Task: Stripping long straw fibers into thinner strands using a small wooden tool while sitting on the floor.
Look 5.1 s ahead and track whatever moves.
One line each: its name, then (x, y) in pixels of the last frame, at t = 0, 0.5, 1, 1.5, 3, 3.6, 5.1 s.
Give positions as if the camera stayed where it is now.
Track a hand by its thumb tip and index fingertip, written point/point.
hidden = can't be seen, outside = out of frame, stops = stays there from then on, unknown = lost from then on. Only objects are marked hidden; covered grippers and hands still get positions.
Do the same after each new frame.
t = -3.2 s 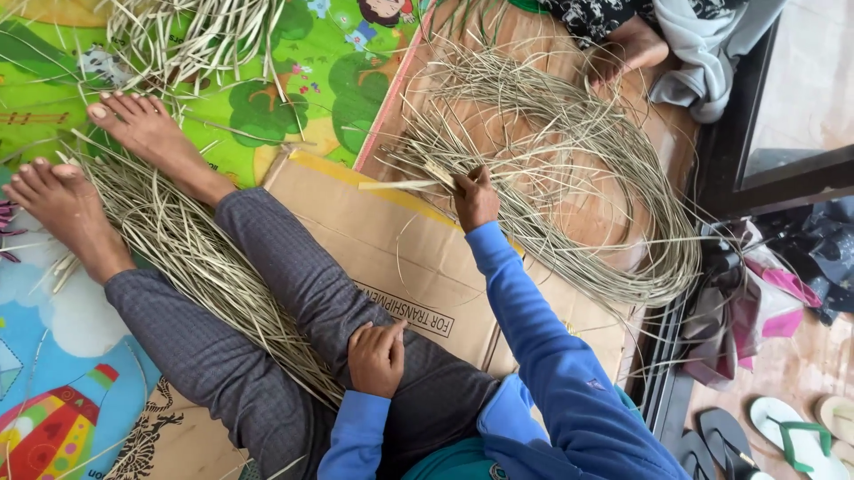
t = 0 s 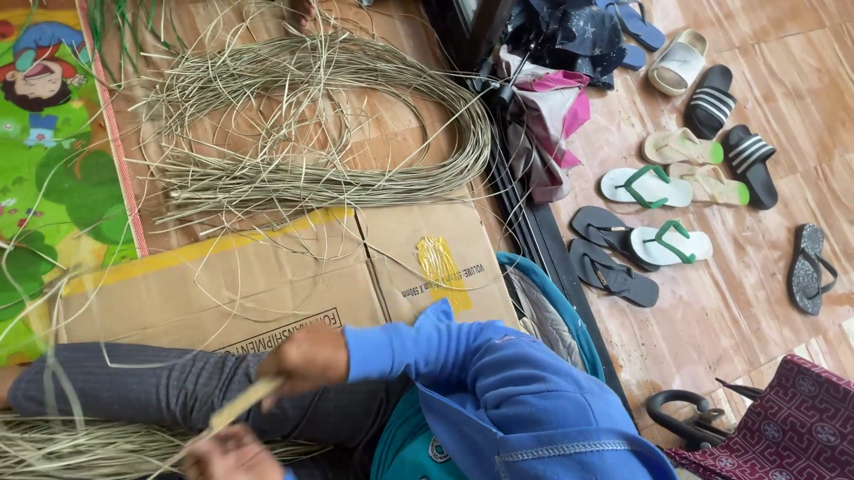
small flat wooden stripping tool: (248, 400) (237, 432) (242, 381) (268, 382) (267, 369) (258, 360) (265, 359)
small bunch of long straw strands: (180, 456) (187, 443) (191, 424) (227, 412) (250, 443) (264, 414) (252, 416)
right hand: (279, 393)/(277, 375) (268, 424)/(269, 413) (265, 411)/(272, 426) (269, 411)/(271, 415) (271, 389)/(277, 383) (257, 403)/(267, 398) (254, 413)/(256, 397)

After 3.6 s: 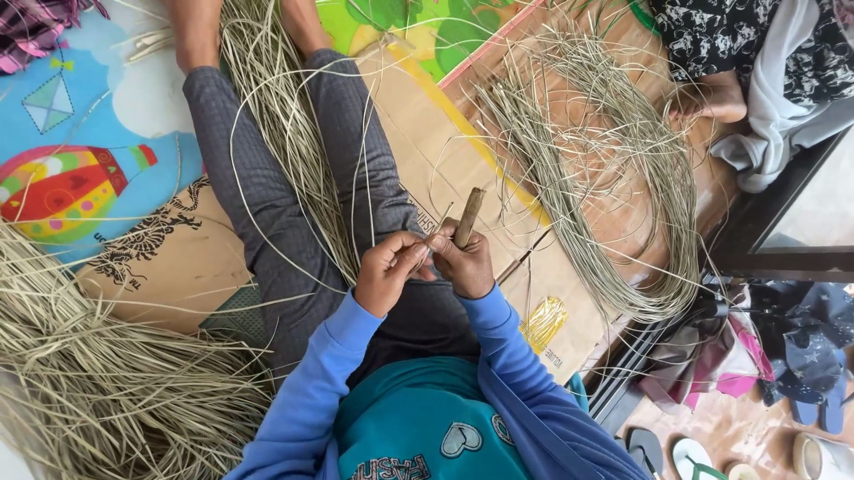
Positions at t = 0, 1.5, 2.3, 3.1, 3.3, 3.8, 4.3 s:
small flat wooden stripping tool: (468, 220) (477, 227) (471, 224) (468, 231) (468, 216) (456, 207) (444, 217)
small bunch of long straw strands: (422, 245) (425, 238) (419, 240) (416, 241) (428, 245) (412, 241) (400, 250)
left hand: (422, 248)/(428, 249) (427, 244)/(432, 235) (422, 238)/(422, 231) (415, 246)/(415, 250) (423, 252)/(427, 257) (410, 248)/(406, 249) (398, 255)/(398, 261)
right hand: (430, 235)/(435, 241) (429, 239)/(440, 234) (435, 230)/(428, 230) (433, 229)/(425, 229) (447, 220)/(436, 234) (430, 223)/(421, 233) (411, 234)/(408, 239)

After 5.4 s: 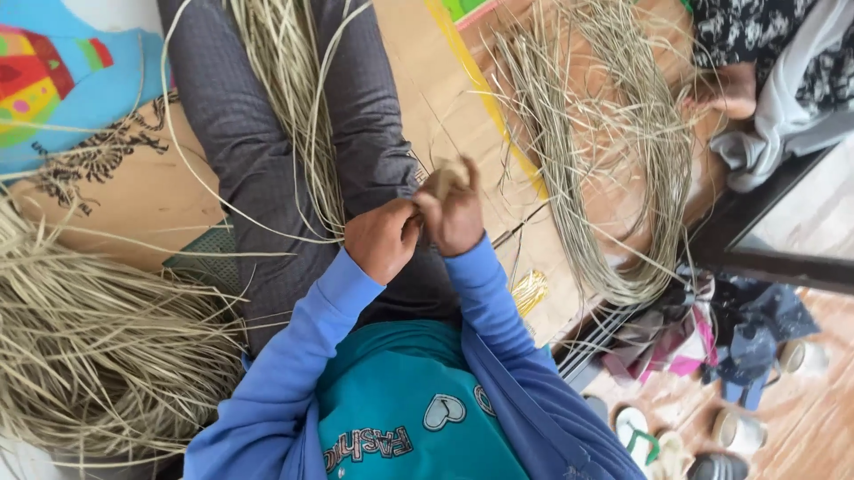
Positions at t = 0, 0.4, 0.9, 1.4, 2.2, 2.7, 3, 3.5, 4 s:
small flat wooden stripping tool: (451, 180) (439, 162) (459, 136) (510, 148) (437, 180) (439, 170) (513, 157) (413, 178) (421, 195)
small bunch of long straw strands: (411, 207) (419, 193) (428, 185) (436, 206) (416, 195) (424, 206) (436, 195) (429, 194) (421, 206)
left hand: (413, 215)/(409, 224) (418, 198)/(409, 212) (424, 192)/(413, 211) (429, 216)/(420, 237) (410, 207)/(406, 211) (421, 216)/(410, 224) (422, 206)/(424, 223) (420, 202)/(416, 221) (417, 208)/(418, 216)
right hand: (421, 193)/(418, 200) (418, 158)/(437, 184) (440, 129)/(448, 161) (489, 149)/(504, 138) (409, 180)/(436, 198) (430, 155)/(441, 170) (504, 132)/(483, 166) (425, 195)/(415, 220) (439, 188)/(428, 234)

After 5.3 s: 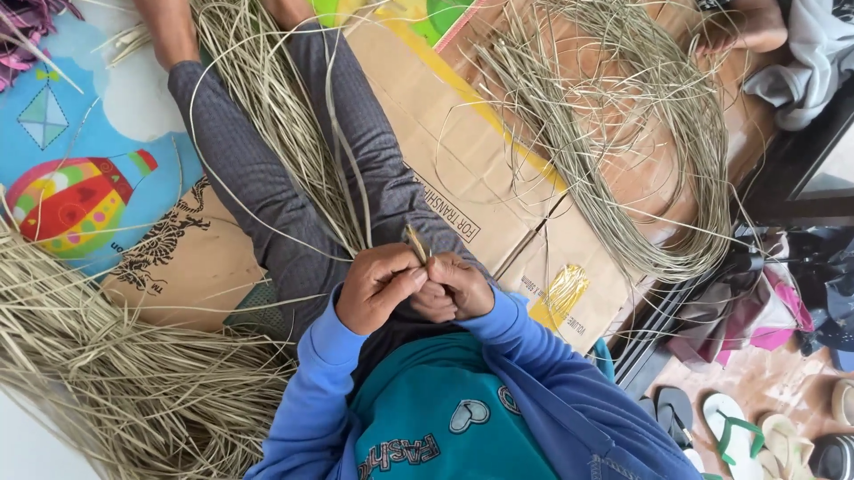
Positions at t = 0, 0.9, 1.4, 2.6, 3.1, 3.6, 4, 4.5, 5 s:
small flat wooden stripping tool: (419, 249) (456, 214) (429, 259) (422, 206) (411, 224) (448, 235) (426, 232) (442, 212) (427, 219)
small bunch of long straw strands: (416, 271) (413, 253) (416, 284) (408, 242) (408, 248) (432, 275) (428, 247) (426, 240) (415, 245)
left hand: (421, 260)/(415, 287) (396, 264)/(401, 283) (411, 272)/(405, 304) (416, 241)/(411, 229) (409, 250)/(408, 269) (422, 281)/(426, 299) (417, 256)/(417, 269) (408, 244)/(417, 236) (408, 247)/(417, 252)
right hand: (434, 252)/(445, 294) (477, 235)/(463, 257) (444, 251)/(451, 300) (426, 222)/(430, 260) (416, 236)/(421, 266) (464, 235)/(464, 276) (433, 246)/(440, 276) (454, 227)/(449, 253) (441, 219)/(433, 256)

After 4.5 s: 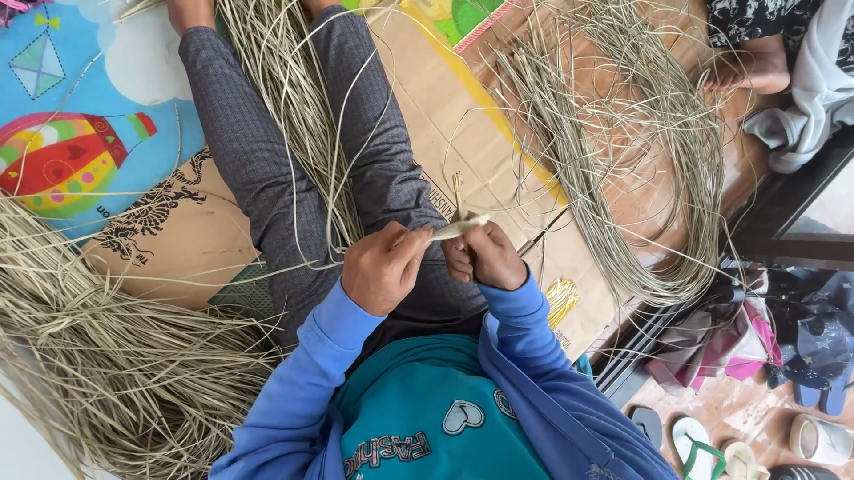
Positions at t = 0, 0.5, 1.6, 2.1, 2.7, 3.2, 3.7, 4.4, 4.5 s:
small flat wooden stripping tool: (459, 207) (440, 212) (428, 266) (472, 205) (472, 182) (469, 198) (507, 211) (456, 209) (452, 218)
small bunch of long straw strands: (440, 233) (427, 237) (410, 243) (473, 164) (463, 167) (439, 193) (411, 215) (420, 230) (422, 235)
left hand: (422, 235)/(433, 228) (424, 237)/(431, 244) (403, 246)/(403, 250) (428, 230)/(436, 201) (532, 445)/(569, 420) (436, 228)/(426, 203) (404, 231)/(408, 243) (414, 243)/(411, 249) (415, 244)/(411, 251)
right hand: (470, 224)/(460, 249) (455, 214)/(441, 251) (431, 245)/(425, 230) (486, 221)/(484, 193) (454, 193)/(452, 200) (436, 213)/(440, 215) (502, 192)/(462, 199) (448, 199)/(433, 228) (444, 202)/(432, 233)

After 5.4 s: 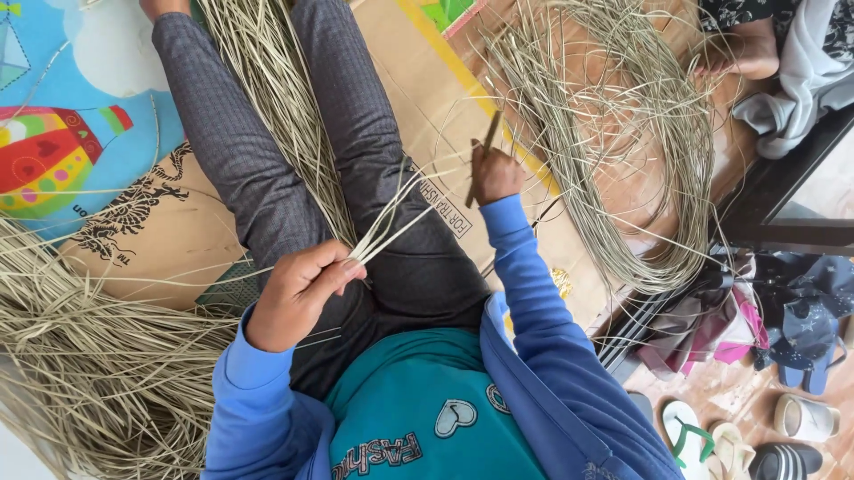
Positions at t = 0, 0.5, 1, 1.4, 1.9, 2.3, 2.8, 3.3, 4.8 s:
small flat wooden stripping tool: (483, 159) (436, 218) (406, 192) (419, 146) (491, 166) (423, 211) (391, 208) (408, 179) (402, 168)
small bunch of long straw strands: (387, 228) (401, 231) (392, 206) (403, 216) (400, 223) (401, 234) (391, 226) (400, 214) (399, 243)
left hand: (362, 256)/(350, 284) (395, 239)/(384, 265) (398, 234)/(396, 245) (401, 236)/(388, 258) (383, 238)/(377, 267) (398, 236)/(390, 268) (390, 230)/(389, 254) (406, 226)/(401, 248) (392, 255)/(386, 282)
right hand: (473, 140)/(482, 167) (426, 204)/(404, 220) (385, 197)/(407, 212) (406, 153)/(424, 168) (478, 149)/(505, 143) (408, 201)/(403, 225) (376, 206)/(401, 214) (390, 186)/(420, 211) (385, 170)/(412, 190)

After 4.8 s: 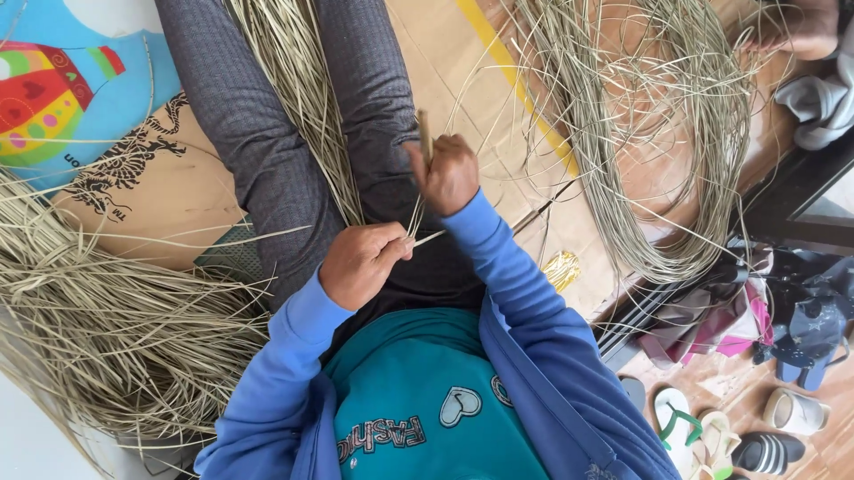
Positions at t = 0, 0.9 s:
small flat wooden stripping tool: (426, 141) (412, 189)
small bunch of long straw strands: (416, 221) (406, 237)
right hand: (408, 143)/(433, 166) (379, 194)/(400, 213)

